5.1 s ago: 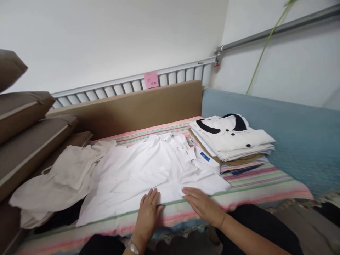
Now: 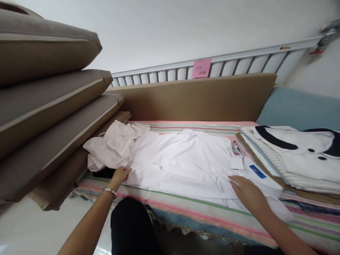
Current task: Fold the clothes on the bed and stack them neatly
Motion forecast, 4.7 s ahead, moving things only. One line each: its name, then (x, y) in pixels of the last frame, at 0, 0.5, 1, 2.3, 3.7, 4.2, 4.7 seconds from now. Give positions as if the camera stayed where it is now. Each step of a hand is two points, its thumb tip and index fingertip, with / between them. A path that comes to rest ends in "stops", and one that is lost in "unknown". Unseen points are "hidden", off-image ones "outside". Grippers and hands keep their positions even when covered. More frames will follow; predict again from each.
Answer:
white collared shirt with blue label: (189, 166) (185, 167) (186, 166) (175, 165) (178, 162) (173, 160) (179, 159)
left hand: (132, 168)/(129, 172) (133, 167)/(131, 168) (131, 166)/(130, 166) (160, 182)/(161, 172) (193, 176)/(196, 171) unknown
right hand: (231, 182)/(227, 177) (223, 192)/(219, 181) (226, 190)/(221, 183) (220, 191)/(217, 179) (184, 131)/(181, 130) (182, 122)/(180, 121) (199, 104)/(197, 104)

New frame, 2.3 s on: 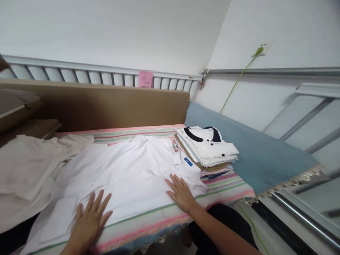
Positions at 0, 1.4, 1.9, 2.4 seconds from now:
white collared shirt with blue label: (127, 181) (131, 174) (126, 173) (131, 171)
left hand: (108, 212)/(110, 196) (147, 185)/(149, 178) unknown
right hand: (168, 191)/(165, 180) (135, 140)/(132, 139) (132, 130)/(130, 130) (145, 113)/(144, 113)

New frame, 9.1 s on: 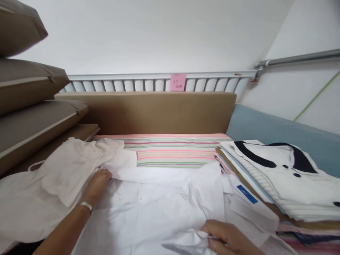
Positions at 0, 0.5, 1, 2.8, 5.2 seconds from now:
white collared shirt with blue label: (173, 209) (185, 196) hidden (177, 209) (174, 235)

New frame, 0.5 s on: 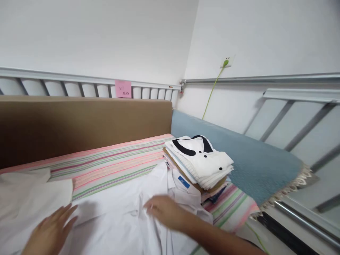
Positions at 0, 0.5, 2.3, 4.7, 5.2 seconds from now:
white collared shirt with blue label: (130, 220) hidden (127, 237) outside outside

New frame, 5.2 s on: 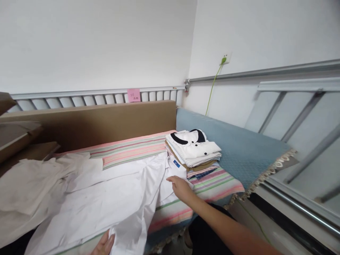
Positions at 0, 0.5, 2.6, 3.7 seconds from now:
white collared shirt with blue label: (114, 198) (129, 195) (127, 195) (134, 191)
right hand: (174, 184)/(166, 180) (163, 168)/(157, 166) (157, 157)/(158, 159) (100, 202)/(102, 191)

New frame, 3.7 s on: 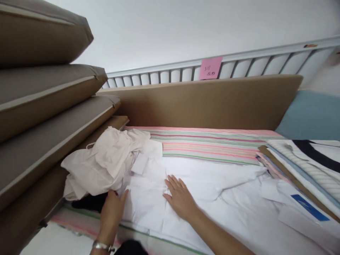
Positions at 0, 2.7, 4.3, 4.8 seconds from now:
white collared shirt with blue label: (205, 202) (242, 215) (216, 198) (214, 206)
left hand: (125, 190)/(118, 195) (173, 219)/(166, 208) (169, 183)/(165, 181) unknown
right hand: (164, 194)/(165, 181) (228, 239)/(224, 227) (198, 241)/(199, 233) outside

